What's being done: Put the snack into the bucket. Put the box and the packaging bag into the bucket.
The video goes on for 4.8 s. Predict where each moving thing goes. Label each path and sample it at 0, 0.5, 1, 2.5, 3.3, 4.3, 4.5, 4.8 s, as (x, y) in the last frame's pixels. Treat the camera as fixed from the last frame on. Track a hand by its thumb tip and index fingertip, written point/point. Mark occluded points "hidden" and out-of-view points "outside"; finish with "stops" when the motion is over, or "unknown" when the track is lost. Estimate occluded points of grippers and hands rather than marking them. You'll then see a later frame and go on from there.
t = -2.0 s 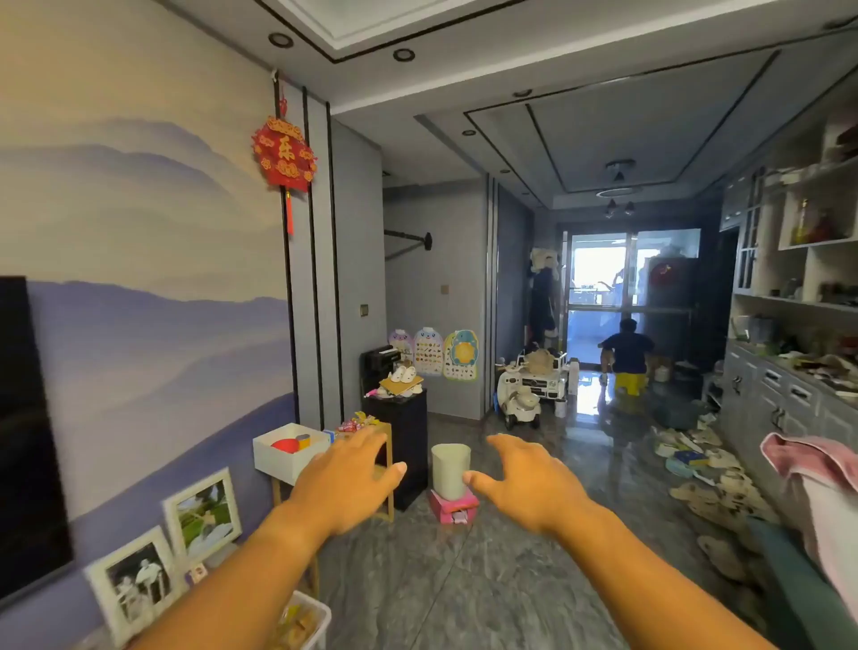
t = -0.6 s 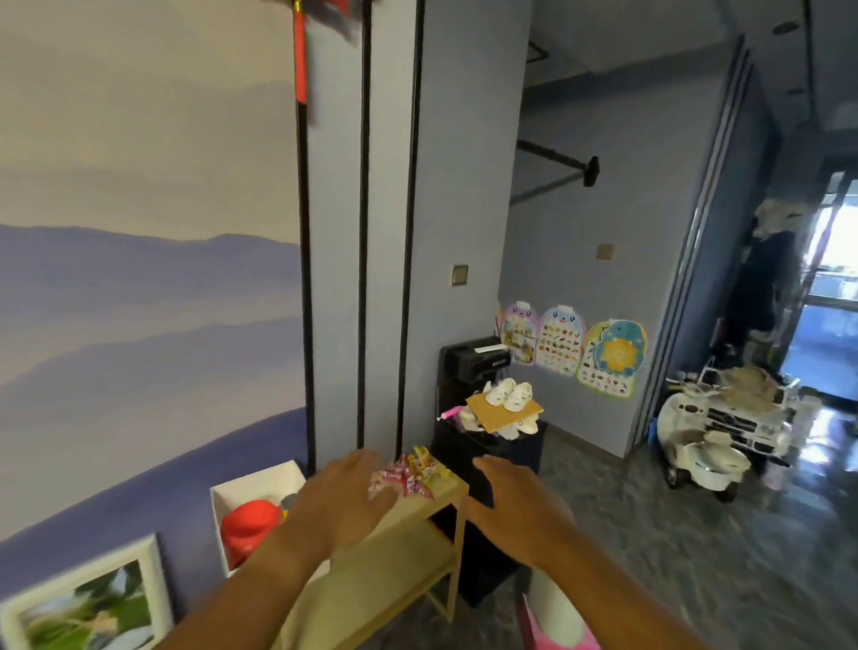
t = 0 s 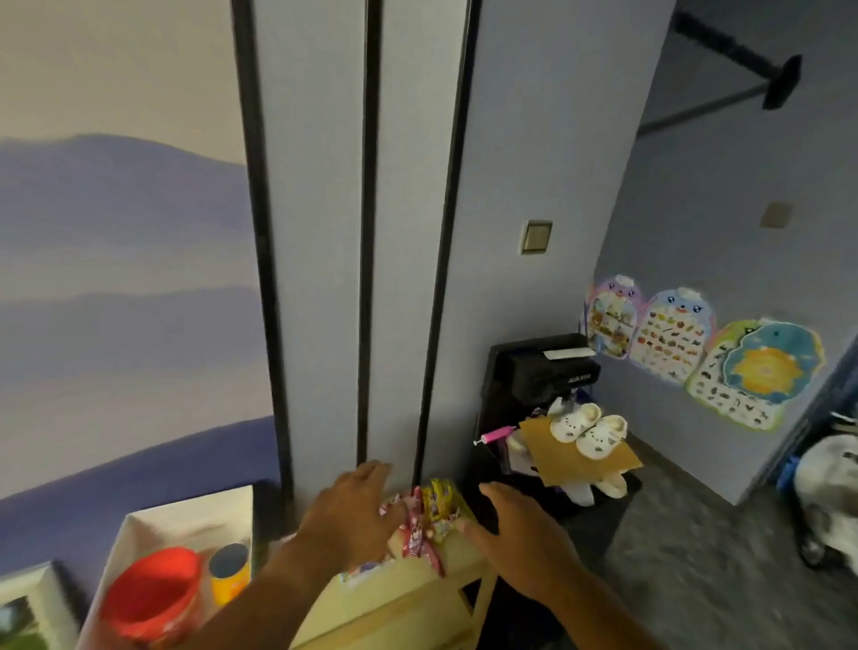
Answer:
bunch of red snack packets: (413, 523) (413, 523) (416, 513) outside hidden hidden hidden hidden
bunch of yellow snack packets: (441, 504) (441, 504) (439, 501) outside hidden hidden hidden hidden
white carton with blue stripe: (310, 550) (310, 550) (310, 550) (310, 550) (310, 550) (322, 537) (341, 518) (429, 511)
white printed packaging bag: (362, 570) (362, 570) (362, 570) (362, 570) (362, 570) (364, 549) (381, 539) (471, 527)
left hand: (412, 495)/(394, 456) (425, 499)/(392, 480) (433, 524)/(412, 491) outside (445, 518)/(435, 506) (338, 551)/(307, 523) (354, 536)/(323, 510) (436, 538)/(414, 496)
right hand: (461, 514)/(480, 475) (439, 491)/(448, 474) (428, 514)/(441, 479) outside (481, 529)/(479, 508) (360, 558)/(370, 524) (378, 541)/(389, 512) (462, 538)/(481, 506)

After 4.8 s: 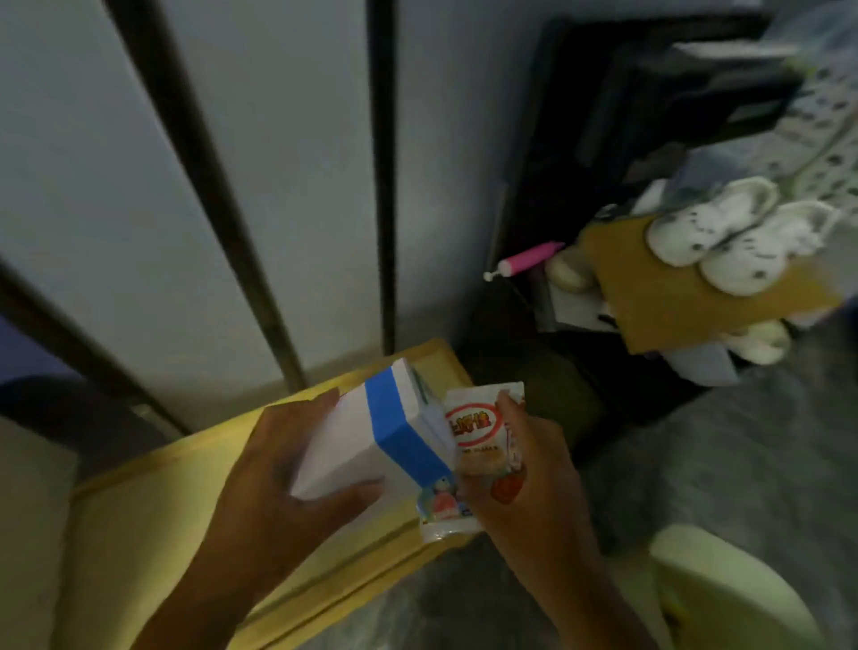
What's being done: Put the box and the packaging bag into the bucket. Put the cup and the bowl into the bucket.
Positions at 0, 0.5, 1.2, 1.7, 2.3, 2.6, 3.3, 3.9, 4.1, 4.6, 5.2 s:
white carton with blue stripe: (375, 436) (776, 576) (721, 593) hidden hidden hidden hidden hidden hidden hidden hidden
white printed packaging bag: (473, 453) (852, 625) (740, 616) hidden hidden hidden hidden hidden hidden hidden hidden
red plastic bowl: outside outside outside outside outside outside outside outside outside outside (747, 584)
small yellow cup: outside outside outside outside outside outside outside outside outside outside (829, 645)
left hand: (389, 505)/(340, 403) (801, 612)/(739, 504) (745, 601)/(708, 542) (758, 484)/(699, 422) unknown
right hand: (455, 474)/(494, 406) (826, 628)/outside (744, 621)/(762, 584) (782, 495)/(782, 465) outside outside outside outside outside outside outside/(831, 623)

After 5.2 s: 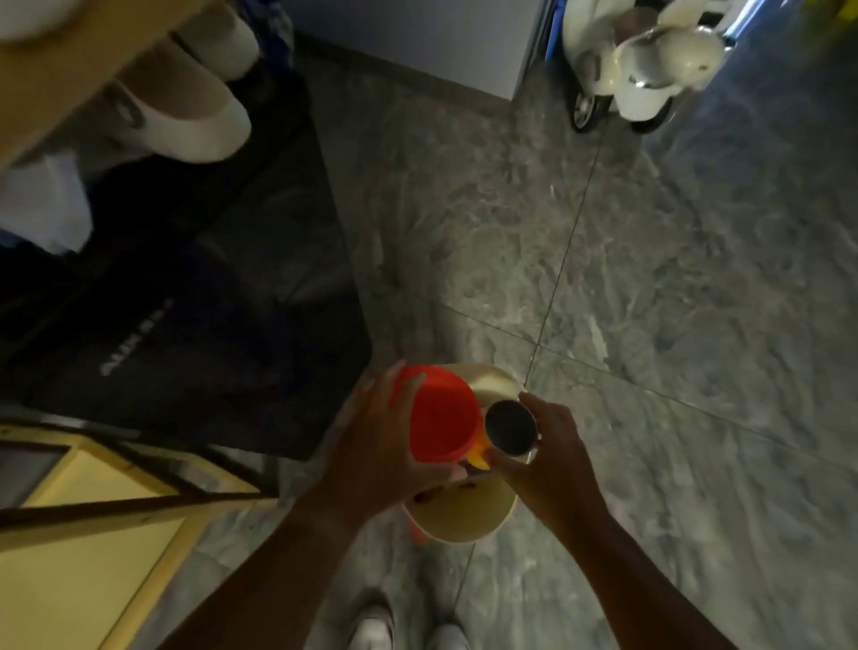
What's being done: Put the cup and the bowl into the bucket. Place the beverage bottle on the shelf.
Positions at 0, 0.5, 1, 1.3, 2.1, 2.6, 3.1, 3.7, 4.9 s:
red plastic bowl: (437, 414) (453, 429) stops
small yellow cup: (505, 432) (485, 446) hidden hidden hidden hidden hidden hidden hidden
left hand: (467, 478)/(428, 368) (461, 420)/(426, 338) outside unknown
right hand: (482, 464)/(511, 403) (497, 396)/(516, 363) (416, 283)/(447, 146) unknown

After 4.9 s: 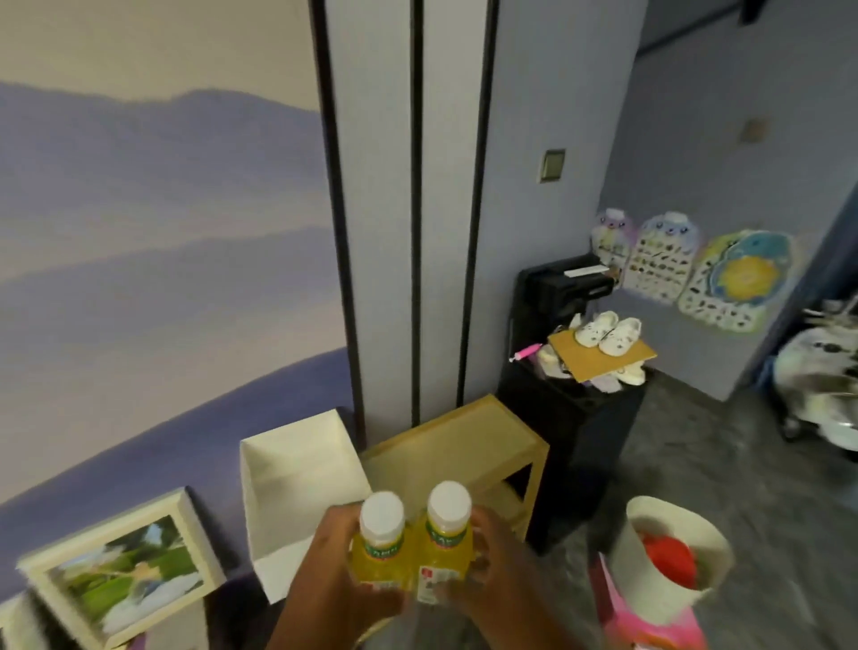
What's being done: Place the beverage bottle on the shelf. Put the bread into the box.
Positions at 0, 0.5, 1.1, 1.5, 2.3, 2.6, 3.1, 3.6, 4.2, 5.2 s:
yellow beverage bottle: (382, 550) (486, 416) (472, 398) stops
yellow beverage bottle: (446, 540) (518, 411) (491, 390) (494, 385) stops
left hand: (411, 605)/(400, 516) (507, 432)/(483, 395) (490, 405)/(467, 384) (494, 401)/(468, 386) (448, 329)/(417, 314) (379, 383)/(321, 367) unknown
right hand: (423, 589)/(452, 509) (512, 433)/(517, 394) (493, 404)/(487, 380) (495, 400)/(487, 376) (465, 321)/(450, 306) (407, 364)/(362, 338) outside outside outside outside

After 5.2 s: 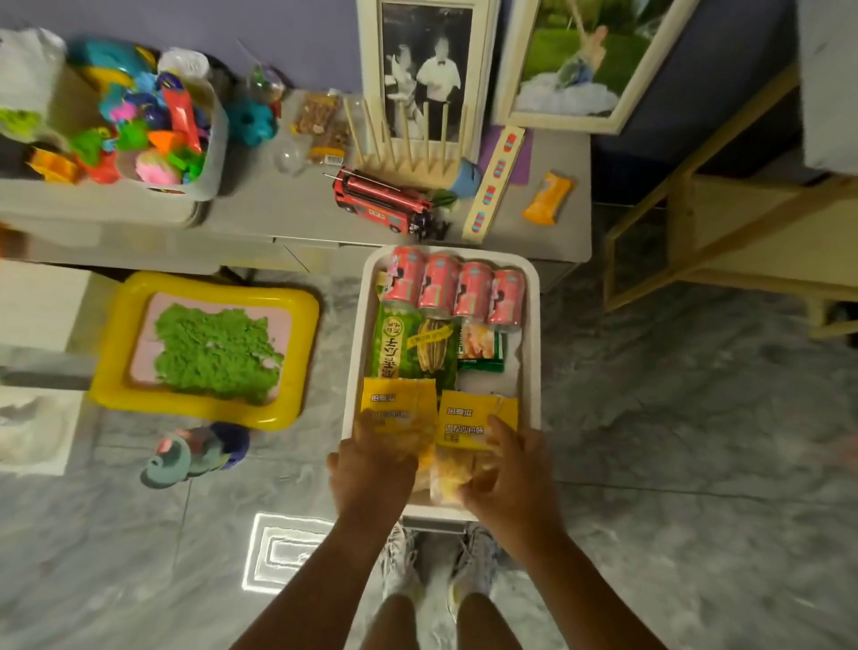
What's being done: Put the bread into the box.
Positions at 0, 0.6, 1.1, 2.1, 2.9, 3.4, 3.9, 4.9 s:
bread in yellow and clear bag: (399, 426) (422, 415) (588, 196) outside outside outside outside outside
bread in yellow and clear bag: (472, 442) (485, 455) (675, 332) outside outside outside outside outside
left hand: (409, 451)/(370, 416) (429, 459)/(398, 404) (586, 241)/(636, 65) outside outside outside outside unknown
right hand: (460, 492)/(485, 420) (471, 508)/(496, 438) unknown

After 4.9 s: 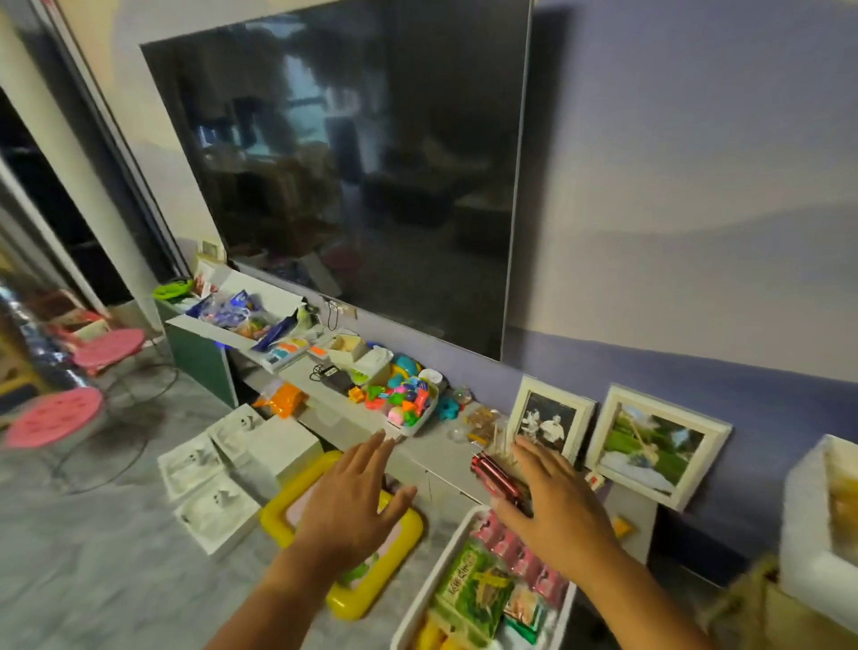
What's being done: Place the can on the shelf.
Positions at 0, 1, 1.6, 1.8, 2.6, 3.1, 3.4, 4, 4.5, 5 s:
four-pack of pink cans: (520, 556) (516, 553) (516, 568) (517, 552) (781, 547) outside outside outside outside outside
left hand: (414, 482)/(393, 431) (473, 546)/(489, 495) (479, 544)/(499, 513) (478, 535)/(497, 498) (712, 538)/(731, 473) outside outside outside outside outside
right hand: (493, 492)/(512, 432) (521, 593)/(548, 557) (525, 596)/(554, 564) (521, 570)/(549, 542) (844, 626)/outside outside outside outside outside outside

